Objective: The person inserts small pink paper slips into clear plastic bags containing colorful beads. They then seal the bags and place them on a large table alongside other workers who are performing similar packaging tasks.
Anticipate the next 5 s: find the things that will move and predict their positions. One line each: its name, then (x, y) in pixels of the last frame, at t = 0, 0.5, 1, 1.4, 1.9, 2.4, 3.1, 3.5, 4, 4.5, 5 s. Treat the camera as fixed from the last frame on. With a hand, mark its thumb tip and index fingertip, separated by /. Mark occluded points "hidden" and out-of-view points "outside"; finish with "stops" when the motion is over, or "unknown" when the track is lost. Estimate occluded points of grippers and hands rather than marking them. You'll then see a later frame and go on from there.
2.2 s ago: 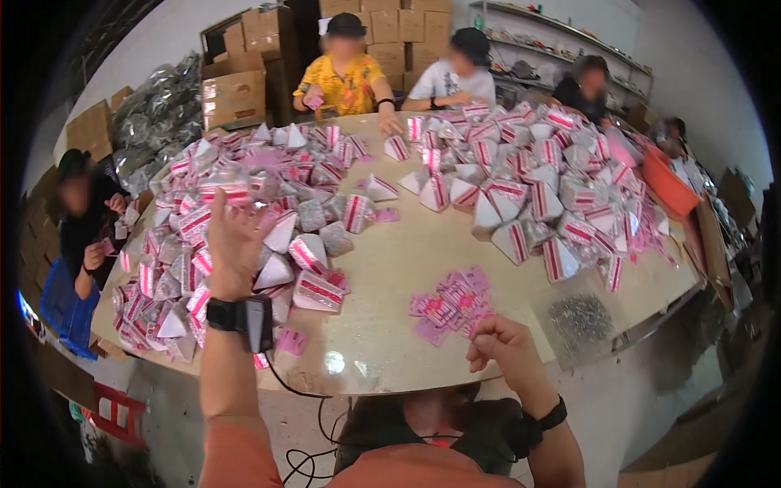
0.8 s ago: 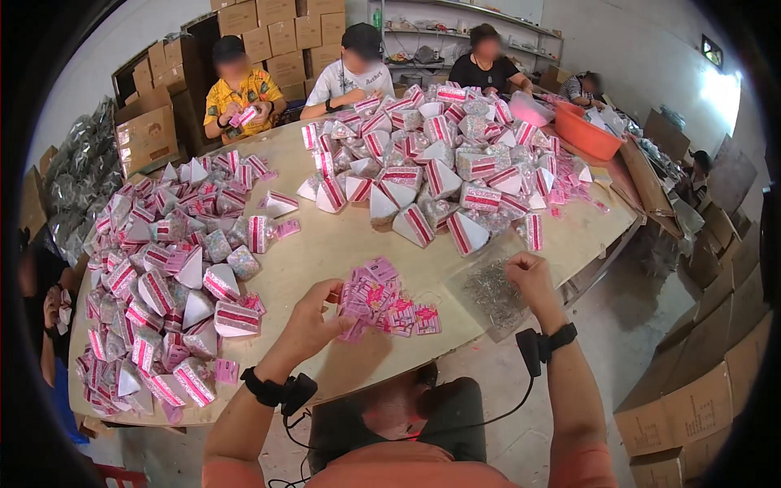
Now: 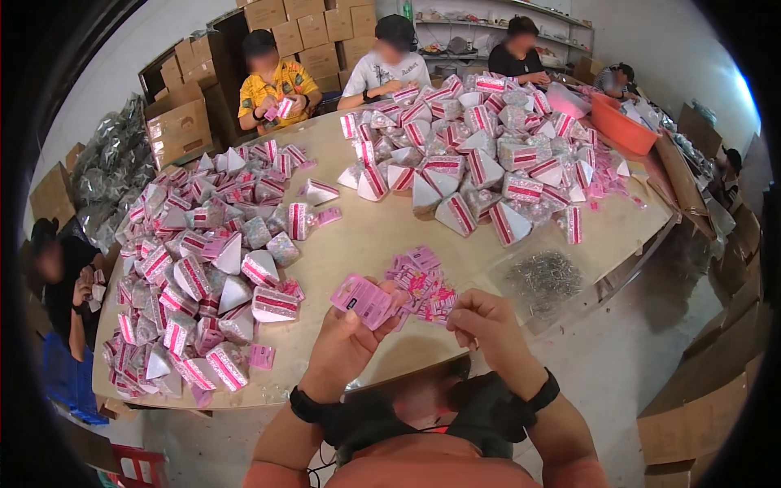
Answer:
pink paper tag: (362, 300) (368, 315) (370, 327) (390, 338) (389, 340) (412, 357) (420, 377) (417, 376) (444, 387) (451, 382) (455, 364)
left hand: (353, 310)/(370, 280) (387, 342)/(372, 291) (379, 345)/(368, 304) (381, 337)/(376, 318) (381, 324)/(382, 329) (391, 328)/(387, 329) (404, 352)/(421, 318) (394, 333)/(389, 331) (410, 329)/(405, 331) (410, 324)/(401, 326) (406, 319)/(397, 321)
right hand: (455, 311)/(456, 318) (437, 329)/(437, 333) (426, 327)/(427, 335) (414, 334)/(415, 339) (402, 331)/(395, 328) (416, 319)/(409, 322) (410, 345)/(406, 351) (411, 338)/(404, 335) (417, 345)/(416, 326) (419, 346)/(413, 330) (428, 322)/(419, 325)

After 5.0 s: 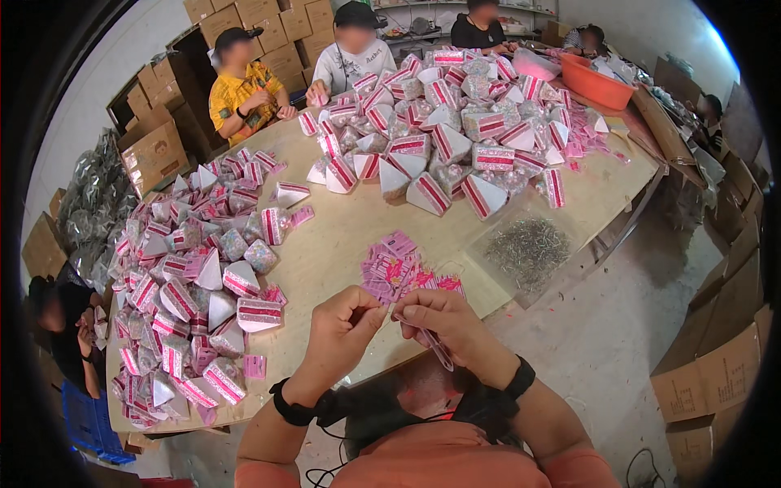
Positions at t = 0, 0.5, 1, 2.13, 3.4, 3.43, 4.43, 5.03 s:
pink paper tag: (439, 351) (419, 351) (425, 336) (427, 323) hidden hidden hidden hidden
left hand: (382, 310)/(374, 314) (388, 305)/(379, 309) (397, 302)/(392, 305) (400, 308)/(393, 309) (415, 310)/(408, 308) (415, 310)/(407, 308) (400, 327)/(399, 325) (404, 313)/(403, 324)
right hand: (405, 311)/(398, 315) (411, 309)/(408, 310) (421, 305)/(418, 301) (445, 288)/(433, 276) (413, 319)/(400, 288) (414, 318)/(402, 289) (411, 328)/(408, 321) (415, 323)/(413, 314)

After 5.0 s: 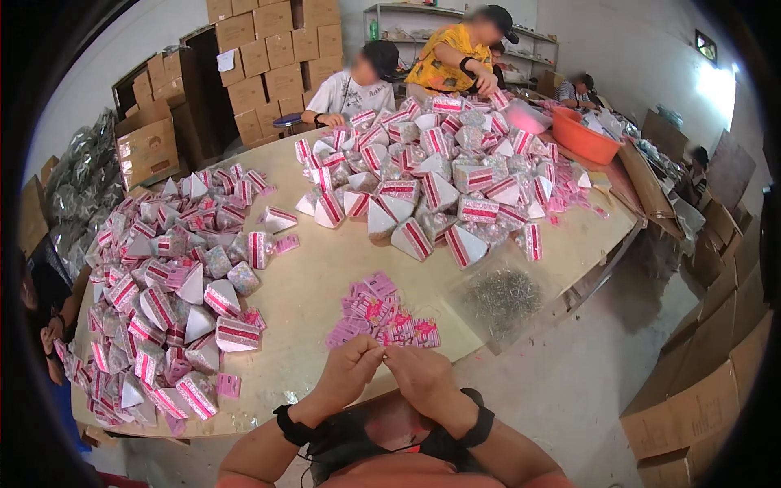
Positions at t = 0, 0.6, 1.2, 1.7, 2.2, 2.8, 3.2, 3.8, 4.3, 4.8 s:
wrapped pink-striped cake slice: hidden hidden hidden hidden hidden hidden (546, 202) (580, 213) stops
left hand: (381, 351)/(379, 361) (426, 359)/(420, 366) (489, 381)/(480, 391) (535, 368)/(525, 372) (559, 350)/(553, 360) (563, 302)/(562, 314) (583, 281)/(590, 290) (601, 262)/(612, 268) (601, 274)/(609, 282) (605, 261)/(616, 269)
right hand: (391, 361)/(390, 352) (439, 365)/(435, 356) (490, 392)/(490, 385) (538, 371)/(537, 368) (593, 284)/(589, 269) (541, 235)/(537, 223) (554, 200)/(551, 191) (513, 226)/(502, 219) (520, 207)/(514, 199) (547, 207)/(540, 202)

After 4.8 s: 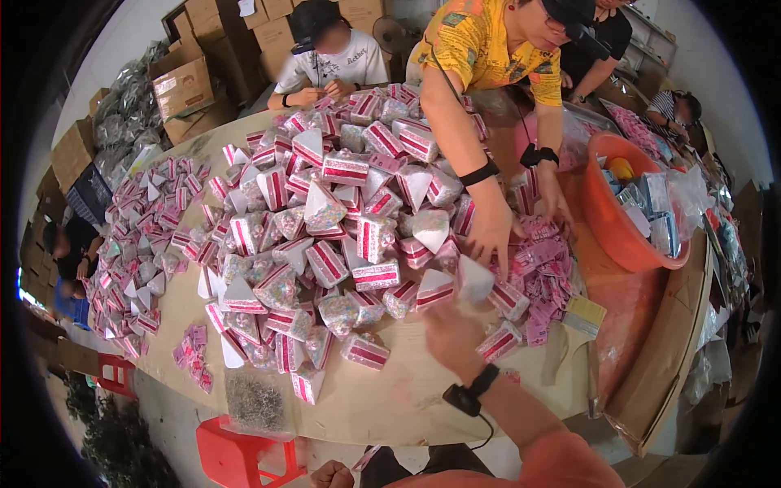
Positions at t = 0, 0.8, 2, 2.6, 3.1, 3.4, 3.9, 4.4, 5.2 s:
pink paper tag: (365, 459) (371, 458) hidden hidden (412, 456) (410, 458) (419, 457) (411, 467) (380, 480)
wrapped cake slice with sprinkles: hidden (465, 332) (465, 332) (411, 326) (443, 332) stops
pink printed tag: (510, 376) (510, 376) (510, 376) (510, 376) (510, 376) (510, 376) (504, 379) (506, 372) (535, 335)
left hand: (343, 468)/(348, 483) (345, 470)/(347, 481) (368, 462)/(367, 475) (367, 464)/(367, 477) (386, 464)/(387, 471) (387, 467)/(386, 475) (395, 467)/(394, 477) (390, 477)/(393, 485) (358, 487)/outside
right hand: (430, 332)/(429, 317) (389, 309)/(387, 294) (408, 321)/(419, 309) (429, 318)/(432, 317) (511, 324)/(508, 323) (507, 376)/(502, 372) (478, 395)/(474, 389) (500, 384)/(500, 376) (530, 362)/(530, 340)

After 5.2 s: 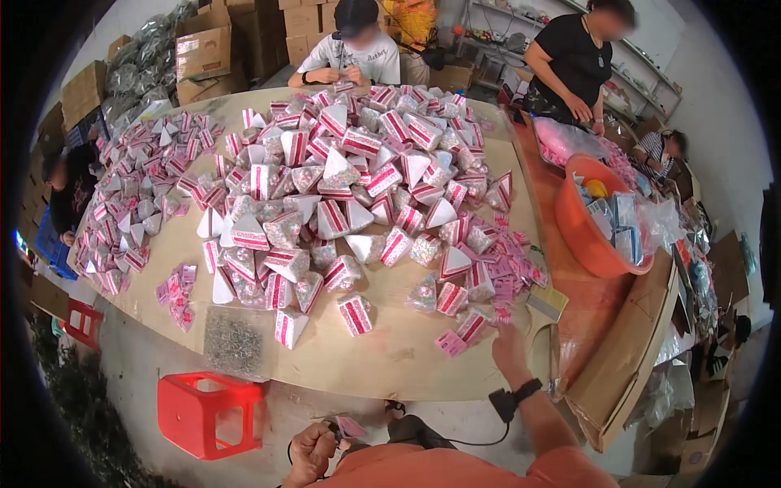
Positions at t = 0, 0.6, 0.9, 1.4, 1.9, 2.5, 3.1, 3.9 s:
pink paper tag: (350, 427) (306, 436) (285, 439) hidden hidden hidden hidden hidden
left hand: (328, 434)/(332, 444) (293, 439)/(299, 447) (272, 445)/(276, 450) (219, 453)/(225, 459) (184, 423)/(193, 430) (159, 351)/(163, 353) (162, 308)/(164, 316) (147, 305)/(149, 305)
right hand: (496, 339)/(498, 320) (434, 330)/(446, 308) (296, 426)/(269, 409) (222, 457)/(212, 448) (188, 426)/(189, 420) (161, 354)/(165, 350) (159, 317)/(162, 312) (161, 320)/(161, 308)

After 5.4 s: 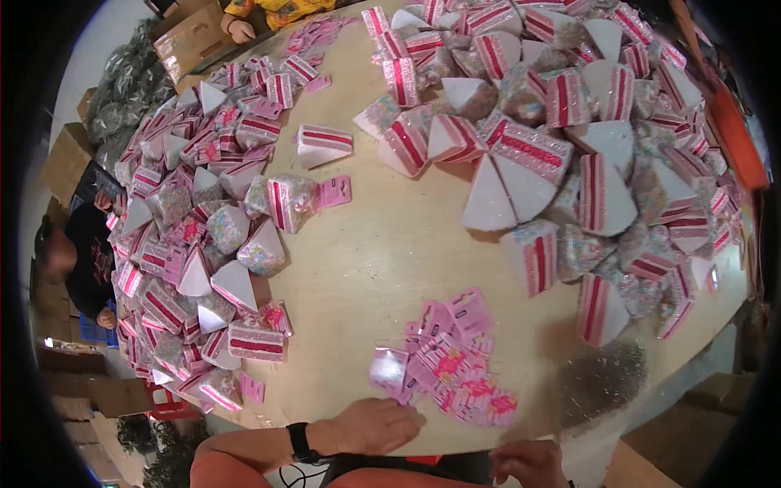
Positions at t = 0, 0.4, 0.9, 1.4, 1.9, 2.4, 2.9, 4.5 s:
left hand: (412, 432)/(416, 424) (413, 427)/(417, 417) (428, 402)/(425, 388) (413, 419)/(403, 415) (405, 435)/(401, 428) (415, 418)/(411, 419) (432, 426)/(422, 420) (490, 478)/(493, 464)
right hand: (500, 462)/(493, 453) (488, 441)/(485, 432) (446, 443)/(446, 444) (437, 416)/(434, 413) (449, 420)/(448, 418) (472, 420)/(474, 419) (502, 444)/(499, 445) (492, 466)/(491, 459)

